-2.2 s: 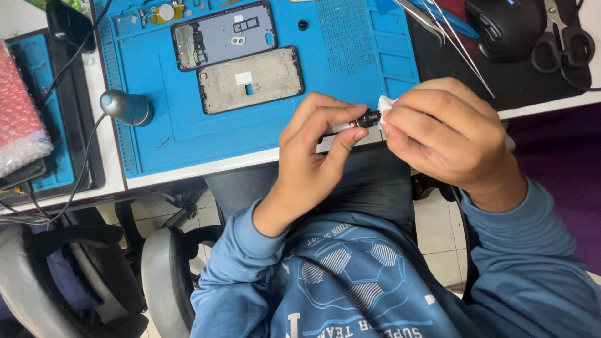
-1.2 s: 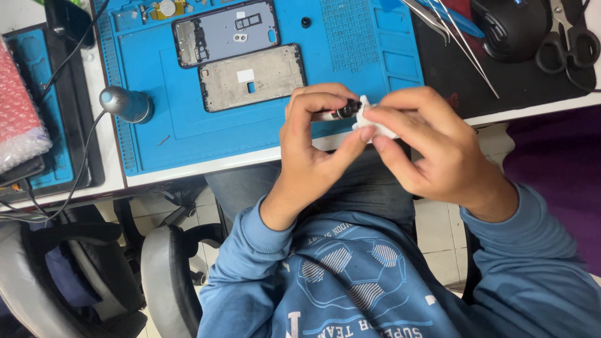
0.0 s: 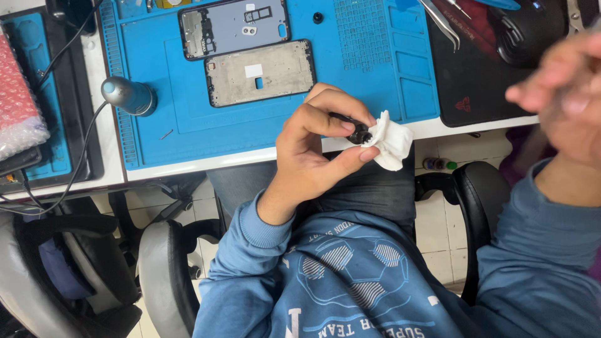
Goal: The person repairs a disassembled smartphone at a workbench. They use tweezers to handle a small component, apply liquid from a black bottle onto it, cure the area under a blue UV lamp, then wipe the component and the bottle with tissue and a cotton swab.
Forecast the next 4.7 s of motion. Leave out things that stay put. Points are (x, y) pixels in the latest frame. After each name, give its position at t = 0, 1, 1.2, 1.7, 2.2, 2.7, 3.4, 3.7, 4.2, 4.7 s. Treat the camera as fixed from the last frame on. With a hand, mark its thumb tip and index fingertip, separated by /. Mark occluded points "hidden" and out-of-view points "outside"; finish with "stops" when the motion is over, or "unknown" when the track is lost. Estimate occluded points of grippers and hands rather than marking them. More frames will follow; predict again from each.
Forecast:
small black bottle: (353, 130) (365, 128) (367, 129) (369, 130) (368, 115) (362, 112) (372, 125) (371, 118) (358, 128) (371, 138)
crumpled white tissue: (390, 143) (399, 136) (400, 137) (406, 131) (405, 115) (381, 134) (418, 109) (413, 96) (411, 128) (413, 142)
long straight metal tweezers: hidden (509, 173) (509, 163) (508, 166) (505, 142) (500, 109) (501, 187) (504, 173) (517, 124) (515, 159)
left hand: (376, 152)/(341, 133) (384, 147)/(355, 128) (382, 148)/(355, 133) (384, 147)/(359, 135) (360, 122)/(363, 121) (355, 117)/(354, 110) (370, 134)/(364, 129) (377, 127)/(371, 124) (366, 142)/(354, 111) (365, 149)/(358, 123)
right hand: (564, 94)/(582, 50) (445, 151)/(457, 150) (453, 150)/(464, 145) (459, 148)/(465, 147) (452, 126)/(464, 118) (439, 112)/(462, 100) (450, 170)/(480, 169) (449, 140)/(463, 143) (488, 123)/(502, 110) (502, 153)/(506, 145)

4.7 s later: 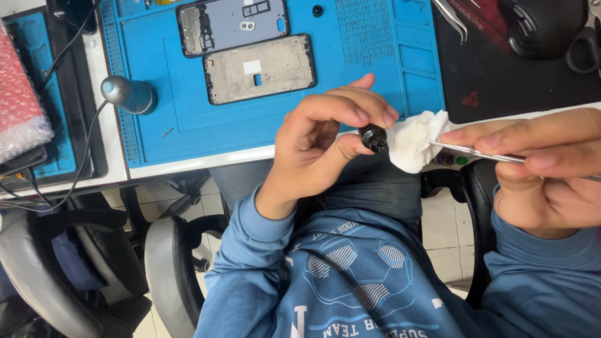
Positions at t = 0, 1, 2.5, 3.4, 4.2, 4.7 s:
small black bottle: (371, 137) (377, 63) stops
crumpled white tissue: (417, 141) (438, 77) (408, 121) (499, 50) stops
long straight metal tweezers: (526, 161) (559, 60) (495, 93) (584, 82) (561, 146) (556, 152)
left hand: (366, 148)/(358, 122) (384, 81)/(360, 30) (419, 126)/(404, 114) (480, 121)/(495, 89) (413, 115)/(408, 140) (419, 126)/(423, 138)
right hand: (514, 152)/(517, 144) (521, 66)/(553, 55) (463, 128)/(454, 136) (498, 94)/(496, 94) (573, 166)/(549, 133) (535, 171)/(542, 139)

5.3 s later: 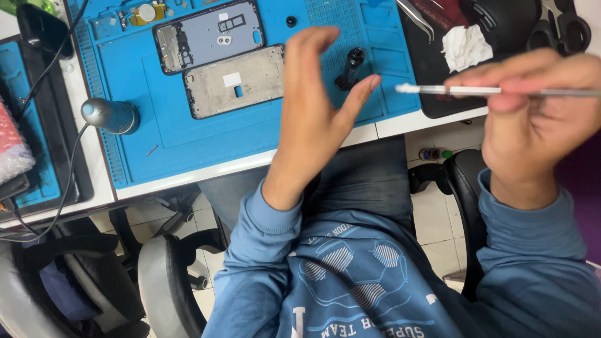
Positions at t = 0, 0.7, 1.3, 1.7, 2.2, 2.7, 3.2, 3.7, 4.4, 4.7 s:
small black bottle: (350, 69) (362, 89) (358, 88) (359, 89) (362, 93) (366, 96) (374, 107) (373, 106) (362, 123) (364, 123)
long straight metal tweezers: (512, 91) (499, 114) (489, 97) (479, 84) (483, 136) (477, 156) (491, 141) (491, 91) (539, 101) (536, 103)
tiny white tissue wad: (406, 88) (389, 94) (380, 89) (380, 90) (380, 97) (385, 100) (391, 108) (389, 107) (457, 114) (454, 116)
left hand: (369, 84)/(338, 49) (368, 101)/(373, 75) (365, 98)/(366, 73) (363, 99)/(367, 73) (365, 98)/(370, 75) (370, 104)/(374, 81) (370, 115)/(383, 94) (365, 113)/(381, 92) (367, 129)/(376, 114) (368, 128)/(380, 112)
right hand: (500, 84)/(519, 80) (454, 94)/(491, 88) (442, 88)/(464, 80) (435, 81)/(460, 78) (434, 124)/(438, 122) (420, 130)/(436, 147) (416, 135)/(476, 147) (426, 109)/(484, 119) (515, 110)/(551, 109) (515, 113)/(558, 101)

